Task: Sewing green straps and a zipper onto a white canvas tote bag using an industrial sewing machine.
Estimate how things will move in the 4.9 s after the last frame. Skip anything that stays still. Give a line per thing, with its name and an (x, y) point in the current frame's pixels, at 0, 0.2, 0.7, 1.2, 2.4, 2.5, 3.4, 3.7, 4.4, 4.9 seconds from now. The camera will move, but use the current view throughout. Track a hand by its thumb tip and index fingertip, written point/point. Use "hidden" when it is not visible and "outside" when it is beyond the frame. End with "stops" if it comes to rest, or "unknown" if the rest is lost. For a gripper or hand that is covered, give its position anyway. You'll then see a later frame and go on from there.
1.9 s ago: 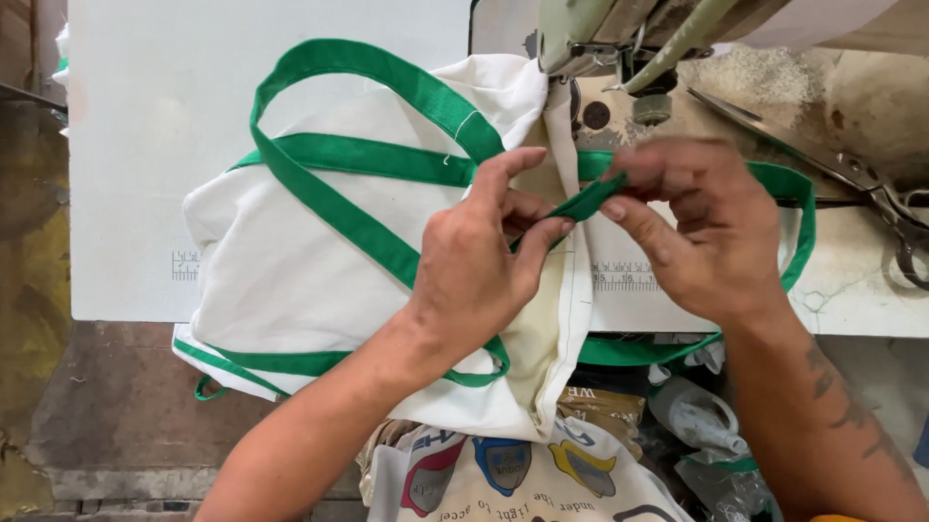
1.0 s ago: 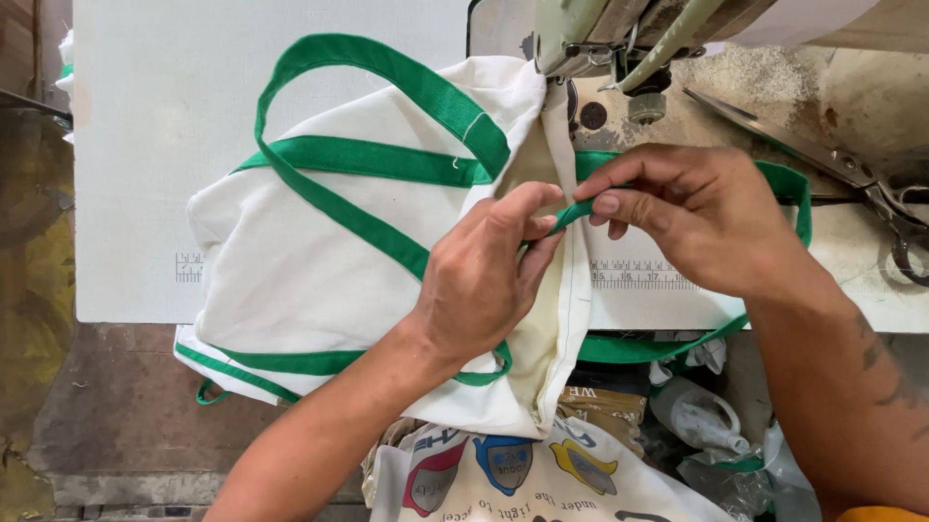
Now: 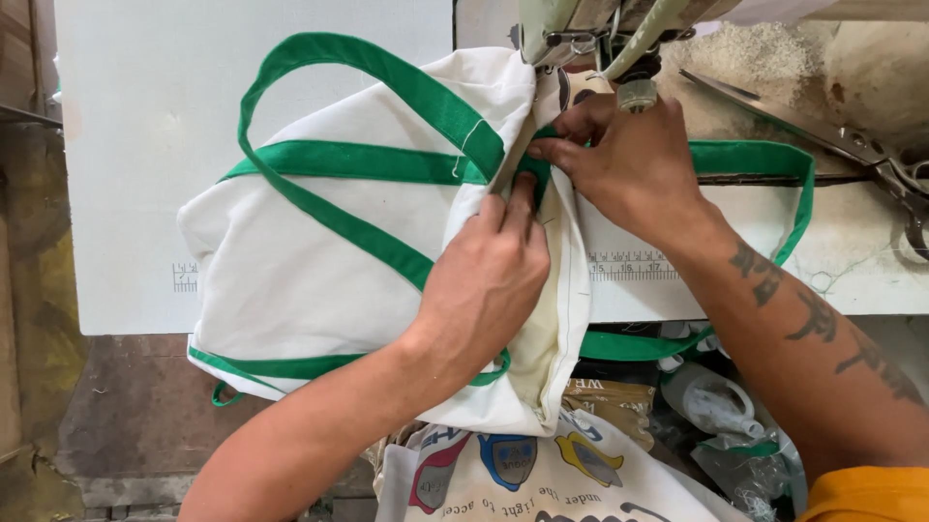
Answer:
left hand: (523, 246)/(525, 219) (525, 247)/(528, 225) (525, 245)/(530, 220) (525, 244)/(522, 221) (523, 230)/(530, 196) (523, 233)/(529, 199) (520, 248)/(524, 210) (517, 225)/(519, 219) (519, 217)/(531, 193) (517, 218)/(542, 169)
right hand: (537, 144)/(552, 140) (537, 147)/(551, 143) (560, 149)/(553, 146) (534, 145)/(553, 137) (551, 148)/(532, 134) (550, 149)/(530, 133) (548, 130)/(556, 132) (535, 133)/(571, 134) (537, 132)/(557, 136) (574, 215)/(603, 218)

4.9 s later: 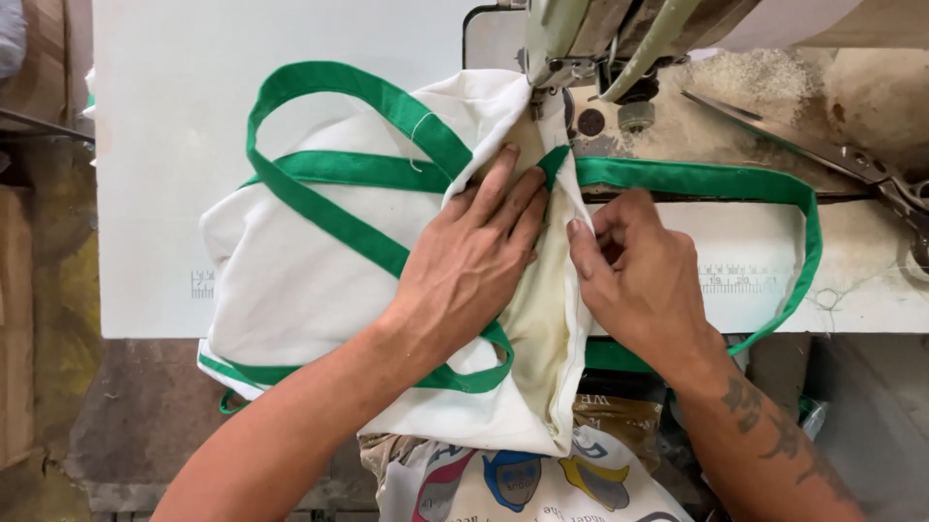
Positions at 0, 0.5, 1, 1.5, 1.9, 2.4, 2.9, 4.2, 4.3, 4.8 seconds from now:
left hand: (519, 233)/(543, 186) (525, 232)/(544, 185) (519, 232)/(538, 198) (515, 228)/(541, 196) (515, 240)/(538, 192) (537, 233)/(547, 184) (545, 240)/(554, 184) (495, 246)/(531, 154) (501, 228)/(516, 189) (524, 226)/(538, 185)
right hand: (574, 231)/(603, 234) (563, 224)/(586, 227) (572, 209)/(598, 202) (563, 197)/(551, 146) (545, 249)/(569, 189) (566, 296)/(575, 282) (572, 297)/(576, 287) (535, 235)/(542, 172) stops

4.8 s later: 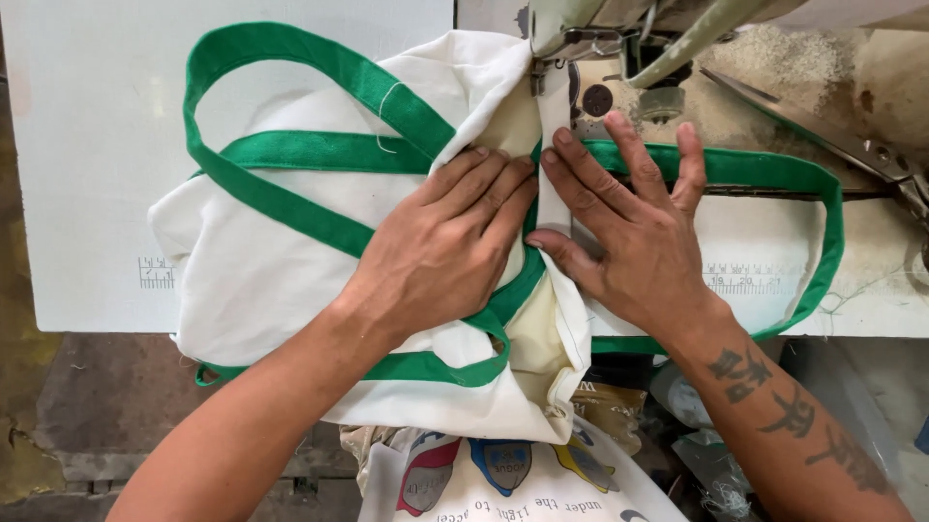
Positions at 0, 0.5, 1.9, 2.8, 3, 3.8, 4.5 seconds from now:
left hand: (521, 224)/(538, 177) (519, 233)/(539, 171) (451, 143)/(457, 119) (515, 227)/(550, 169) (513, 221)/(551, 161) (510, 225)/(546, 162) (507, 233)/(539, 162)
right hand: (528, 234)/(541, 159) (529, 234)/(537, 166) (525, 255)/(537, 193) (530, 279)/(531, 226) (572, 302)/(598, 251) (564, 233)/(570, 178) (525, 272)/(563, 246)

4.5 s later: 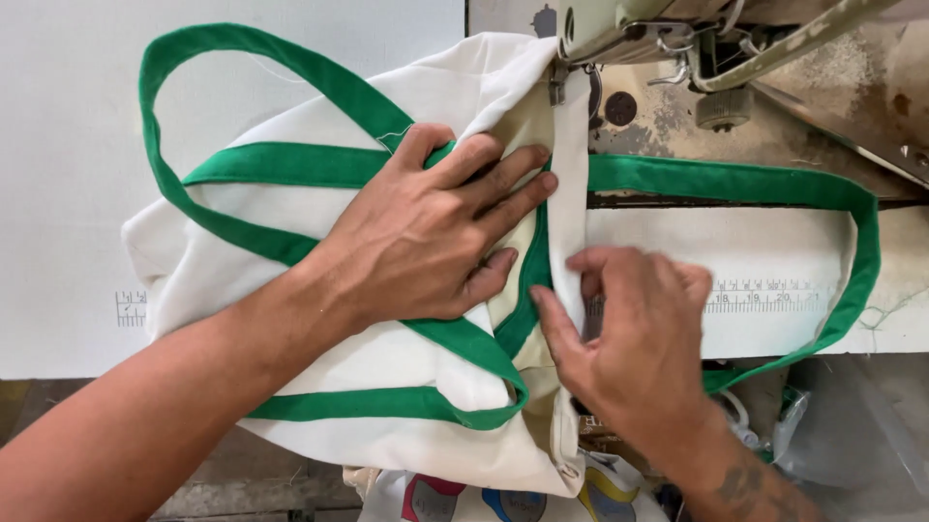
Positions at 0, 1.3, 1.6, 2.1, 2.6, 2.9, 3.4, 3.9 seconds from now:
white canvas tote bag with green trim: (366, 273) (374, 267) (373, 264) (358, 275) (357, 269) (354, 264) (355, 251) (366, 243)
long green fabric strap: (772, 186) (773, 183) (772, 181) (770, 187) (766, 182) (766, 182) (775, 155) (788, 137)
left hand: (521, 252)/(554, 173) (531, 256)/(549, 189) (535, 261)/(555, 179) (530, 261)/(558, 183) (527, 274)/(560, 186) (530, 262)/(562, 180) (527, 235)/(562, 150) (537, 206)/(556, 138)
right hand: (539, 293)/(580, 263) (544, 287)/(561, 327) (565, 277)/(572, 268) (559, 256)/(558, 169) (552, 253)/(556, 167) (555, 254)/(555, 172) (561, 228)/(555, 144) (564, 197)/(560, 118)

